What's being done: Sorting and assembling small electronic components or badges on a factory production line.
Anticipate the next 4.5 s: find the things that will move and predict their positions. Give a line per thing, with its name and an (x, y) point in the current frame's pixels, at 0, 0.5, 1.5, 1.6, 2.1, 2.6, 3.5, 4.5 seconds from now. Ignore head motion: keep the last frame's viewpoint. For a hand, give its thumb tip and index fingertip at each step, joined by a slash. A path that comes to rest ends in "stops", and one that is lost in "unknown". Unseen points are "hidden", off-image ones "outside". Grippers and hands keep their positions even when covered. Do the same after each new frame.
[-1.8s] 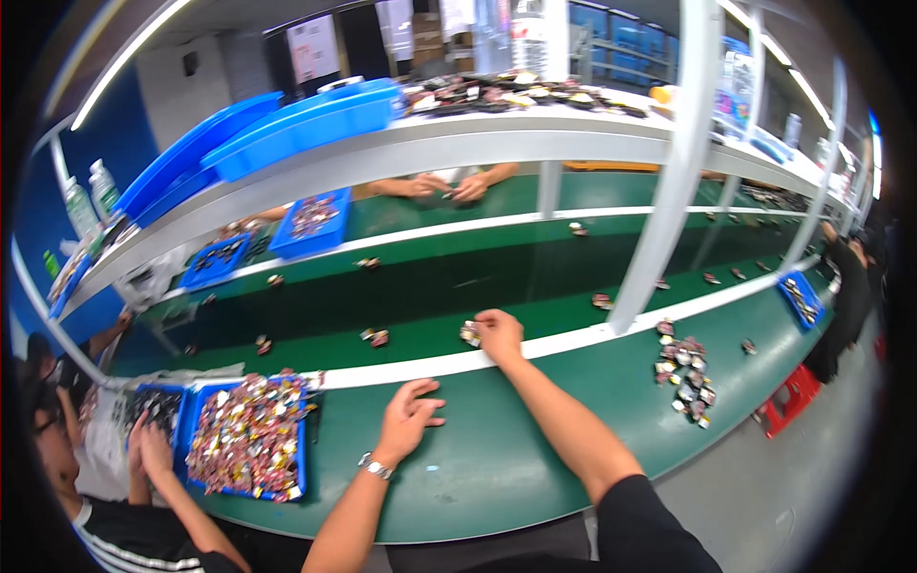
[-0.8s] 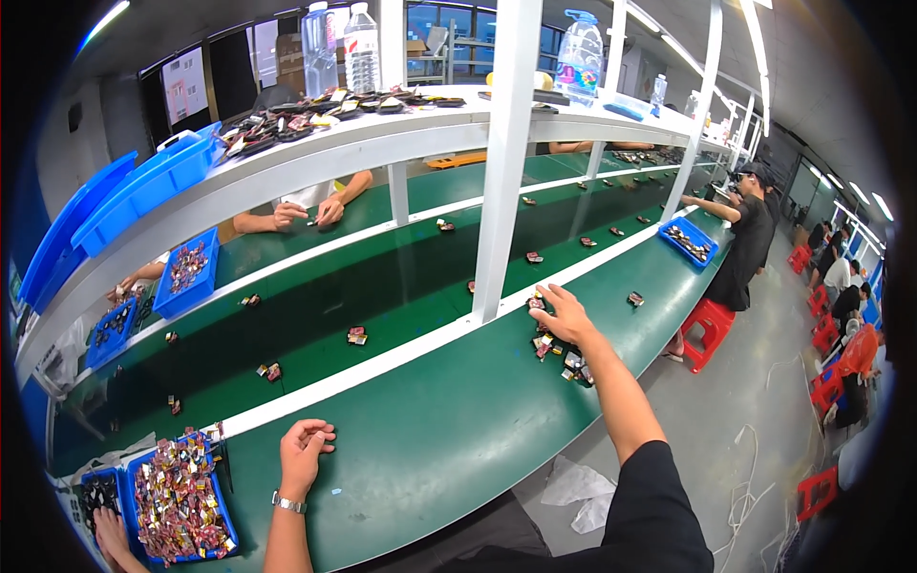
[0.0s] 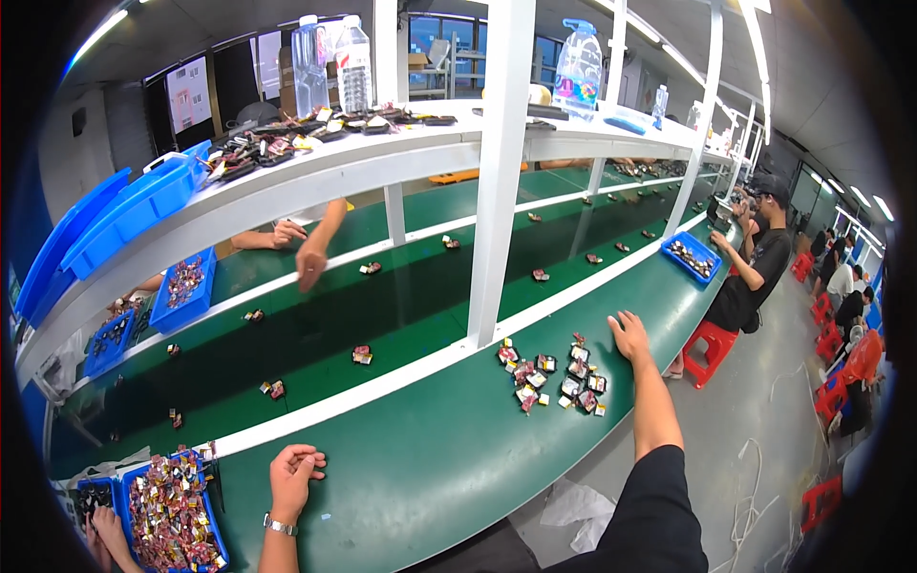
small black electronic module with red board: (620, 324) (540, 352) hidden hidden hidden hidden hidden hidden
small black electronic module with red board: (272, 388) (272, 388) (293, 386) (304, 414) (323, 454) (310, 448) stops
left hand: (311, 458)/(313, 452) (315, 455)/(319, 451) (282, 442)/(282, 434) (269, 440)/(267, 430) (314, 453)/(316, 435) (308, 453)/(306, 436) (313, 459)/(312, 437) (307, 455)/(310, 439)
right hand: (609, 324)/(623, 314) (534, 383)/(536, 352) (298, 387)/(305, 377) (309, 409)/(304, 397) (323, 447)/(319, 441) (317, 449)/(313, 442) (326, 454)/(324, 448) (318, 459)/(312, 453)

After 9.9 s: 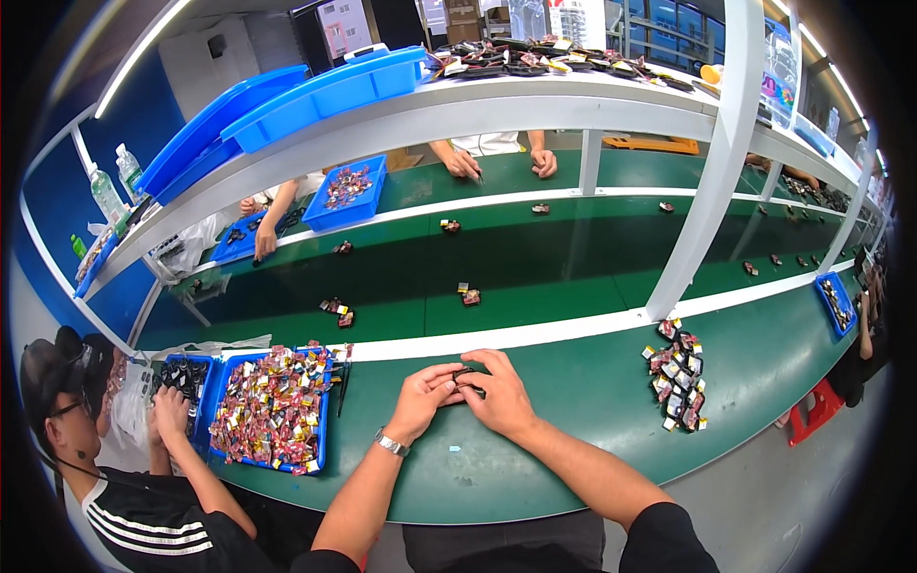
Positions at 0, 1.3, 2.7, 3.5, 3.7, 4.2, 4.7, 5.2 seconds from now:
small black electronic module with red board: (464, 378) (469, 379) (454, 386) (581, 289) stops
small black electronic module with red board: (468, 294) (468, 294) (468, 294) (468, 294) (532, 287) (459, 399) (454, 386) (447, 381)
right hand: (467, 389)/(462, 379) (465, 378)/(467, 371) (467, 379)/(471, 370) (522, 291)/(547, 280) (530, 295)/(546, 282) (484, 395)/(463, 361) (468, 385)/(467, 368) (476, 385)/(466, 373)

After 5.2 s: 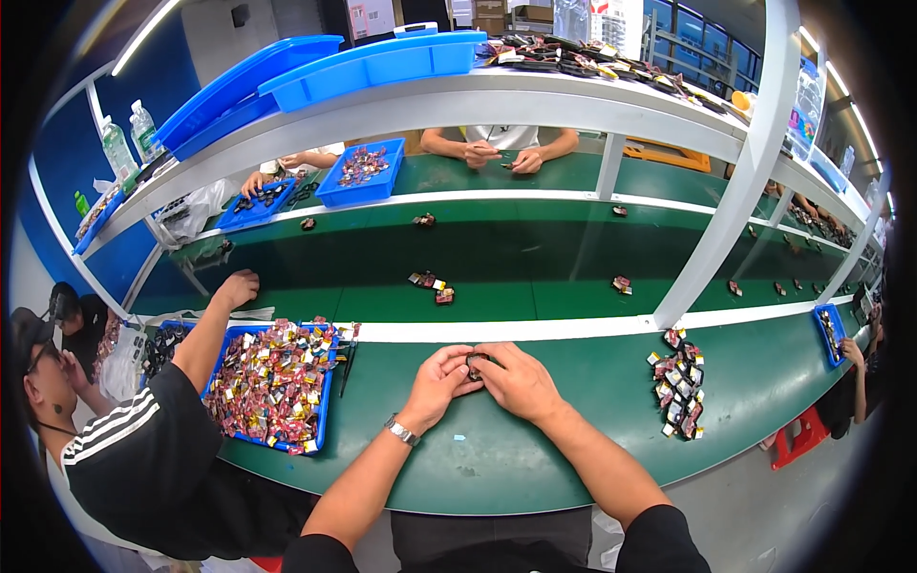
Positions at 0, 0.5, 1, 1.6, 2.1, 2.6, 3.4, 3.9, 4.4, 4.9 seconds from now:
small black electronic module with red board: (474, 367) (482, 365) (491, 369) (488, 367) (487, 366) (484, 368) (480, 365) (486, 370) (480, 364) (506, 343)
right hand: (485, 375)/(478, 363) (484, 376)/(485, 371) (485, 377)/(484, 372) (479, 377)/(476, 368) (473, 380)/(469, 369) (476, 378)/(472, 366) (477, 371)/(475, 361) (480, 371)/(481, 361) (476, 377)/(478, 369) (503, 339)/(505, 330)

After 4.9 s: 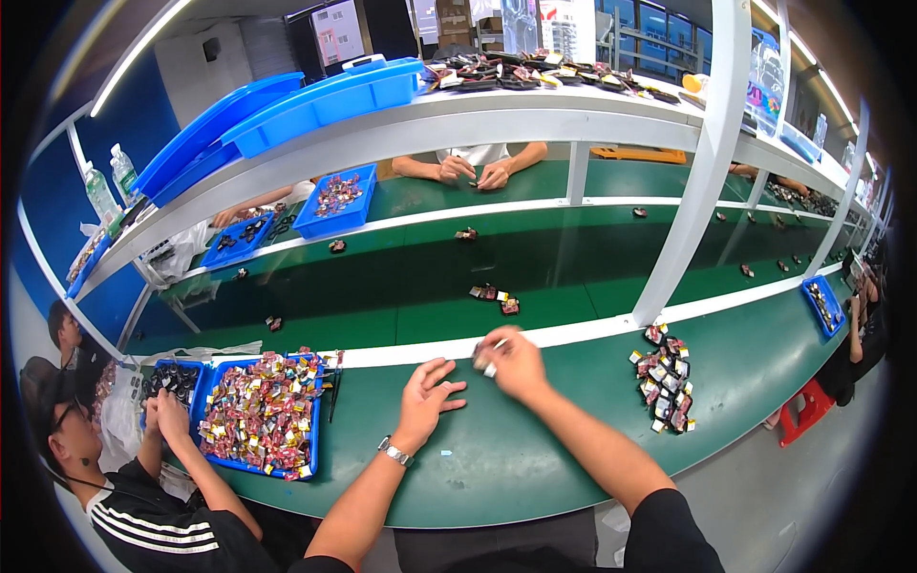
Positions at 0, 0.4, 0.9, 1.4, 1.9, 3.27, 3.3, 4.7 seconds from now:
small black electronic module with red board: (486, 357) (531, 328) (577, 296) stops
small black electronic module with red board: (509, 305) (507, 306) (421, 414) (445, 408) (464, 427) (466, 426) (468, 425) (457, 419)
left hand: (447, 385)/(449, 365) (452, 385)/(457, 370) (448, 376)/(466, 374) (452, 385)/(460, 370) stops
right hand: (485, 352)/(487, 343) (521, 298)/(542, 283) (477, 400)/(467, 368) (466, 395)/(472, 378) (467, 389)/(466, 377) (466, 395)/(464, 388) (466, 395)/(464, 387) (469, 383)/(469, 376)

